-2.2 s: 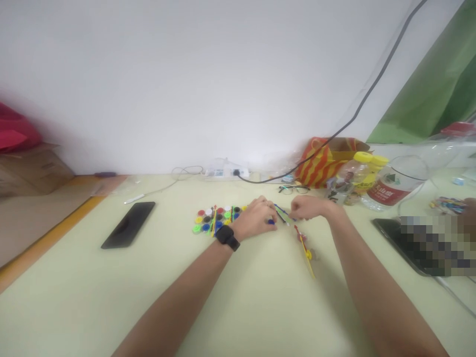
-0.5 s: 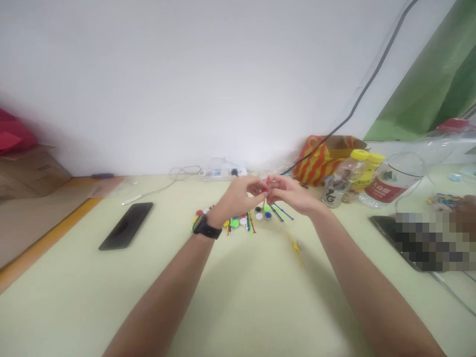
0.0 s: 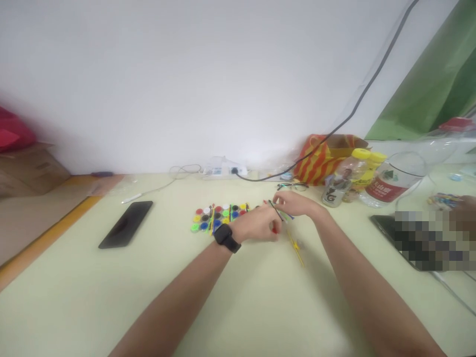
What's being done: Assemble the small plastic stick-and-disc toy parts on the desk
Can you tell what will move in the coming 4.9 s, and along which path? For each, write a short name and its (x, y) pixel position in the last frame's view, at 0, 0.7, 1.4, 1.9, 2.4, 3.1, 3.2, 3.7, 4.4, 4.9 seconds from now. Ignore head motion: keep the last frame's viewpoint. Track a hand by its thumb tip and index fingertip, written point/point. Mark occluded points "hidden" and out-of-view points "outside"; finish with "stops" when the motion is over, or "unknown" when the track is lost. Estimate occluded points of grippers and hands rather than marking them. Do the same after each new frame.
red plastic disc: (274, 227) (258, 223) stops
yellow plastic disc: (296, 246) (299, 236) (271, 183) (271, 189) (270, 207) (270, 219) (271, 221) (274, 221) (265, 223) (265, 223)
yellow plastic stick: (298, 252) (303, 243) (272, 182) (272, 191) (285, 189) hidden hidden hidden hidden hidden
blue plastic stick: (284, 211) (284, 211) (284, 211) (284, 211) (284, 211) (288, 217) (288, 217) (289, 218) (275, 219) hidden
left hand: (276, 237)/(279, 238) (268, 219)/(271, 211) (272, 186)/(271, 181) (277, 196)/(276, 192) (276, 215)/(271, 209) (273, 226)/(273, 226) (273, 227)/(272, 227) (273, 226)/(281, 228) (266, 224)/(263, 215) (249, 202)/(249, 200)
right hand: (278, 208)/(276, 207) (300, 237)/(291, 229) (272, 181)/(268, 183) (274, 194)/(267, 187) (286, 194)/(281, 193) (272, 208)/(275, 200) (272, 206)/(275, 200) (276, 211)/(274, 202) (272, 212)/(267, 207) (269, 211)/(265, 209)

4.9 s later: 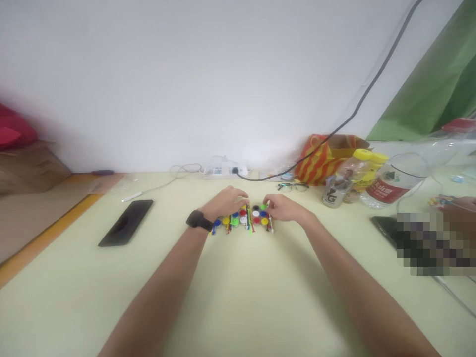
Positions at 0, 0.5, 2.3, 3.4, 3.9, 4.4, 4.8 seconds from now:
left hand: (249, 201)/(249, 199) (248, 195)/(248, 192) (184, 211)/(191, 209) (188, 214)/(194, 209) stops

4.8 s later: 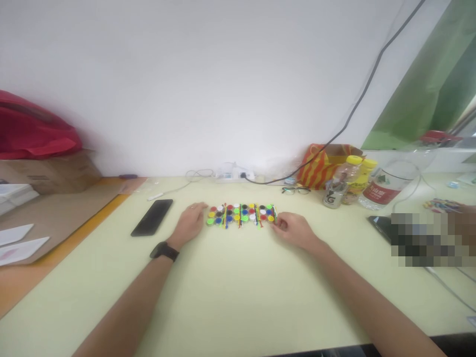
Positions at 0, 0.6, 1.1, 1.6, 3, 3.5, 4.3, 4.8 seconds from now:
red plastic disc: (263, 217) (263, 217) (263, 217) (263, 217) (270, 217) (253, 253) (253, 245) (252, 247)
red plastic stick: hidden hidden hidden (279, 205) (250, 226) (247, 224) (252, 237) (251, 246)
left hand: (201, 213)/(209, 208) (201, 213)/(208, 208) (202, 213)/(208, 208) (209, 206)/(212, 198) (242, 228)/(239, 238) (237, 226)/(232, 237) (249, 240)/(246, 247) (257, 251)/(257, 251)
right hand: (275, 226)/(282, 229) (276, 225)/(281, 229) (280, 224)/(282, 228) (285, 215)/(288, 217) (272, 219)/(268, 220) (254, 254)/(255, 257) (256, 238)/(256, 237) (255, 247)/(256, 245)

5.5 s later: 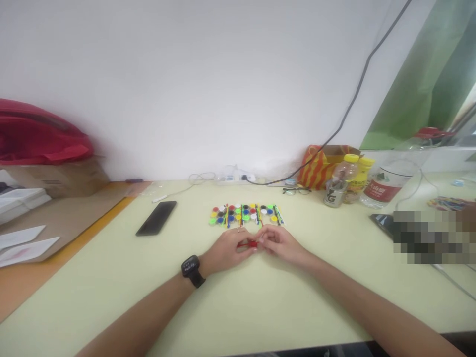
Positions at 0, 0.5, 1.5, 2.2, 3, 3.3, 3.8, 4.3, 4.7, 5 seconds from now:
red plastic disc: (253, 244) (254, 243) (254, 244) (254, 244) (262, 251) (261, 250) (254, 245) (253, 235) (256, 240) (259, 241)
red plastic stick: (251, 243) (252, 243) (256, 244) (256, 244) (261, 250) (258, 249) (255, 242) (256, 238) (259, 242) (262, 242)
left hand: (257, 249)/(259, 246) (256, 249)/(259, 244) (249, 232)/(251, 232) (248, 233)/(252, 228) (247, 232)/(252, 232) (248, 231)/(252, 230) (258, 239)/(261, 236) (253, 234)/(253, 231) (256, 239)/(257, 236) (259, 245)/(259, 239)
right hand: (257, 240)/(258, 241) (263, 245)/(260, 240) (264, 236)/(264, 231) (264, 234)/(263, 232) (264, 246)/(262, 246) (263, 253)/(260, 256) (263, 246)/(256, 243) (267, 238)/(264, 225) (263, 238)/(267, 238) (262, 238)/(266, 240)

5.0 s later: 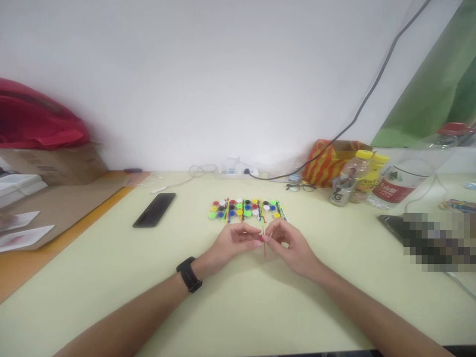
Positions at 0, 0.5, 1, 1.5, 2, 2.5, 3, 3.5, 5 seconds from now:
left hand: (261, 243)/(261, 237) (257, 233)/(258, 233) (259, 235)/(259, 236) (261, 238)/(261, 238) (260, 237)/(261, 238) stops
right hand: (265, 236)/(268, 238) (270, 236)/(270, 215) (267, 236)/(266, 228) (268, 237)/(268, 223) (266, 236)/(269, 230) (271, 239)/(271, 218) (269, 233)/(270, 225) (268, 237)/(268, 227) (272, 233)/(273, 228)

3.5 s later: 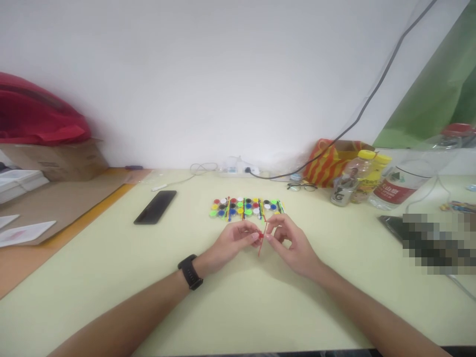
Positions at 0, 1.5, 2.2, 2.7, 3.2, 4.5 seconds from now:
red plastic disc: (260, 236) (258, 233) (259, 235) (259, 234) (257, 232) (293, 218)
right hand: (269, 236)/(269, 226) (274, 232)/(274, 226) (272, 230)/(274, 213) (266, 233)/(269, 222) (271, 230)/(276, 210) (295, 221)/(293, 212)

